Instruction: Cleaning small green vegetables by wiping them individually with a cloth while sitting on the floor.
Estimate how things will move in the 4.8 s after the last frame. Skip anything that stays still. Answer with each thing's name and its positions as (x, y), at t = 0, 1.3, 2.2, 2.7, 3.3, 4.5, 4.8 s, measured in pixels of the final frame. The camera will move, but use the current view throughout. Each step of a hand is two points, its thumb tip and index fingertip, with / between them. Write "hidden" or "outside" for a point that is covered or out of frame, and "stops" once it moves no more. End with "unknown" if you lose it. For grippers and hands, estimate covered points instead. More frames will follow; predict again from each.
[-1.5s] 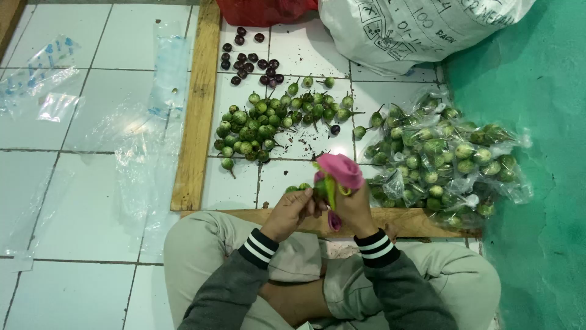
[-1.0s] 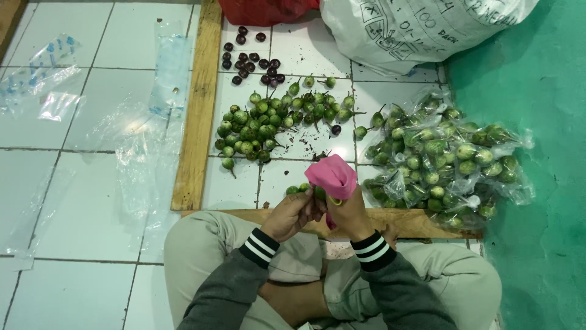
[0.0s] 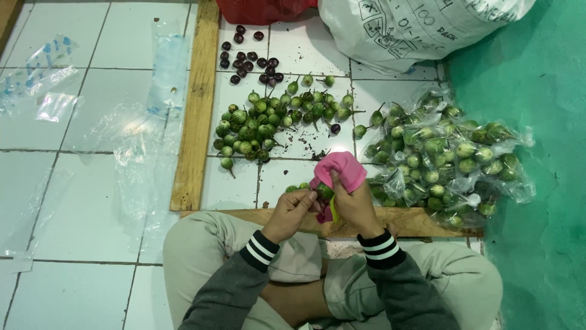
pink and yellow cloth: (341, 171) (361, 166) (322, 209) (322, 226) (323, 219) stops
small clear plastic bag: hidden hidden hidden hidden (136, 171) (167, 156) (251, 158)
small round green eggplant: (324, 192) (310, 178) (304, 188) stops
left hand: (318, 191)/(323, 211) (305, 187)/(304, 193) (299, 194)/(291, 197) (282, 194)/(273, 198) (156, 177)/(145, 179) (158, 163)/(133, 155) (232, 158)/(227, 143)
right hand: (331, 171)/(324, 169) (349, 163)/(342, 166) (319, 233)/(328, 216) (314, 209)/(333, 194) (179, 189)/(187, 181) (180, 155)/(183, 157) (265, 139)/(270, 157)

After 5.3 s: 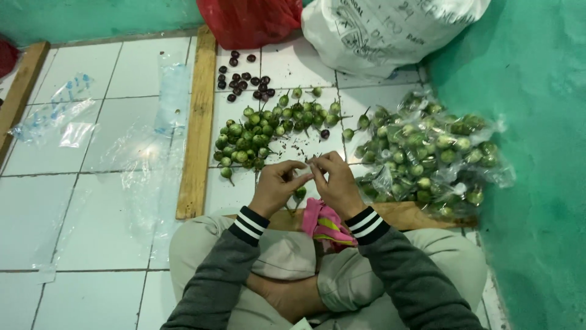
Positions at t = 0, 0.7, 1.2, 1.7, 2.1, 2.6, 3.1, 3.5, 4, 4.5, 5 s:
small clear plastic bag: (306, 174) (275, 158) (261, 155) (260, 152) (271, 163) (279, 166) (283, 166) (286, 168) (286, 167) (282, 165) (280, 165)
small round green eggplant: (299, 192) (299, 192) (290, 191) (291, 176) (286, 161) (289, 162) (290, 160) (295, 163) (290, 168) (286, 165) hidden
left hand: (312, 178)/(307, 170) (264, 153)/(265, 157) (257, 156)/(258, 152) (250, 151)/(253, 154) (269, 157)/(272, 156) (275, 163)/(278, 159) (276, 160)/(280, 160) (277, 162)/(282, 163) (275, 159)/(279, 160) (270, 156)/(275, 156) (268, 158)/(272, 158)
right hand: (313, 164)/(308, 163) (290, 165)/(294, 158) (299, 200)/(285, 183) (285, 182)/(291, 169) (281, 163)/(283, 156) (284, 163)/(290, 157) (279, 160)/(290, 158) (283, 165)/(302, 143) (285, 161)/(290, 159) (290, 163)/(288, 153) (301, 194)/(307, 187)

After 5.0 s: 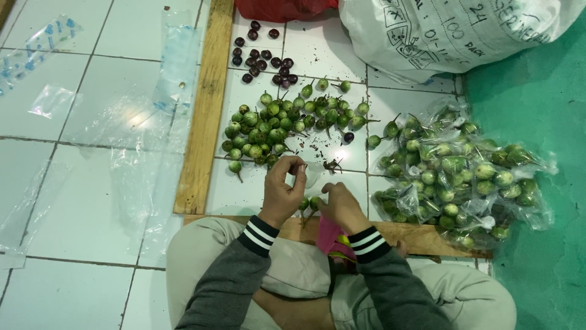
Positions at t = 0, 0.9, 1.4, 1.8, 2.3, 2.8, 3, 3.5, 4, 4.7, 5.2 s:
small clear plastic bag: (311, 174) (309, 177) (316, 180) (317, 178) (320, 182) (318, 182) (316, 182) (316, 185) (307, 179) (307, 180) (304, 175)
small round green eggplant: (315, 203) (317, 173) (318, 177) (318, 176) (320, 181) (316, 177) (315, 178) (316, 182) hidden hidden hidden
left hand: (300, 165)/(304, 165) (304, 167)/(309, 167) (311, 172)/(314, 173) (310, 169)/(314, 171) (316, 182)/(316, 181) (308, 181)/(307, 181) (308, 177)/(308, 177) (308, 179)/(309, 177) (292, 166)/(296, 164) (302, 169)/(299, 167) (295, 164)/(298, 160)
right hand: (319, 200)/(324, 192) (317, 183)/(317, 162) (316, 177)/(322, 172) (315, 180)/(327, 161) (325, 179)/(322, 173) (329, 175)/(327, 169) (325, 174)/(323, 166) (324, 178)/(321, 171) (310, 181)/(312, 188) (300, 219)/(308, 213) (290, 221)/(291, 205)

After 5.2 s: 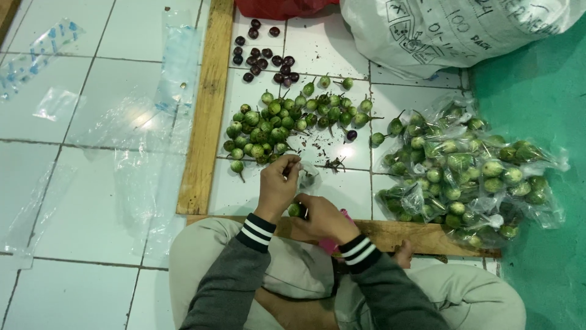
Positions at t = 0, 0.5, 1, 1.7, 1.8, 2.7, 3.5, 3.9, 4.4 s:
small clear plastic bag: (306, 174) (309, 176) (318, 179) (318, 184) (317, 184) (317, 183) (321, 184) (320, 187) (323, 191)
small round green eggplant: (296, 210) (315, 182) (318, 180) (321, 178) (319, 179) (316, 174) hidden hidden hidden
left hand: (296, 163)/(299, 159) (307, 169)/(310, 170) (315, 175)/(318, 176) (313, 174)/(316, 177) (314, 173)/(317, 177) (307, 173)/(308, 178) (317, 181)/(318, 183) (314, 181)/(316, 179) (311, 189)/(314, 188)
right hand: (292, 220)/(293, 204) (307, 188)/(312, 174) (316, 197)/(320, 182) (321, 182)/(321, 182) (323, 181)/(322, 181) (324, 172)/(327, 178) (324, 185)/(327, 186) (331, 184)/(329, 171) (339, 183)/(331, 174)

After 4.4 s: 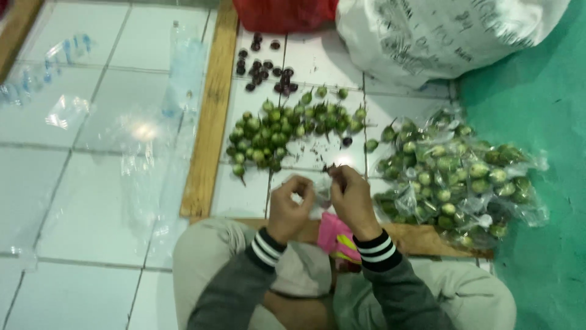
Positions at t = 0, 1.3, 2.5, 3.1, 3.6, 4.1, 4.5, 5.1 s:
small clear plastic bag: (321, 191) (332, 225) (331, 235) (384, 298) (333, 234) (315, 219) (320, 213) (311, 212)
left hand: (310, 188)/(313, 187) (327, 217)/(331, 217) (337, 244)/(327, 249) (407, 276)/(417, 286) (333, 234)/(340, 231) (316, 218)/(322, 215) (322, 213)/(327, 212) (315, 209)/(313, 212)
right hand: (336, 183)/(328, 175) (329, 238)/(323, 215) (346, 225)/(348, 239) (365, 252)/(396, 247) (342, 229)/(333, 225) (325, 229)/(320, 221) (328, 219)/(326, 206) (322, 218)/(322, 214)

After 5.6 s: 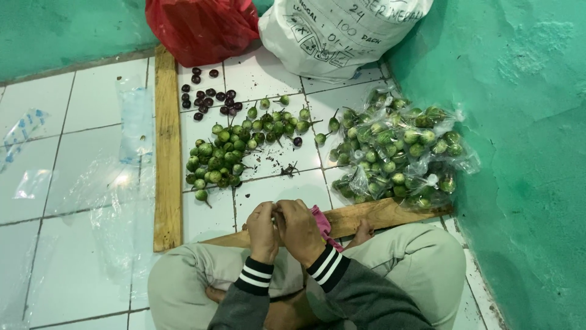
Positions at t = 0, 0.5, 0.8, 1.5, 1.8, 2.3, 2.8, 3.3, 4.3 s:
pink and yellow cloth: (323, 226) (323, 226) (323, 226) (323, 226) (323, 226) (292, 236) (306, 232) stops
small clear plastic bag: (275, 220) (324, 176) (340, 166) (347, 168) (344, 173) (344, 173) (344, 173) (344, 173) hidden
left hand: (275, 207)/(274, 212) (321, 182)/(313, 169) (332, 168)/(324, 164) (326, 176)/(324, 172) (296, 213)/(294, 204) (270, 246)/(265, 240) (279, 250)/(276, 254) (268, 265)/(262, 267) (280, 252)/(272, 250)
right hand: (277, 216)/(276, 210) (339, 161)/(342, 162) (355, 163)/(358, 166) (364, 163)/(367, 160) (308, 193)/(308, 187) (288, 221)/(311, 198) (289, 241)/(295, 237) (277, 252)/(280, 243) (331, 122)/(333, 121)

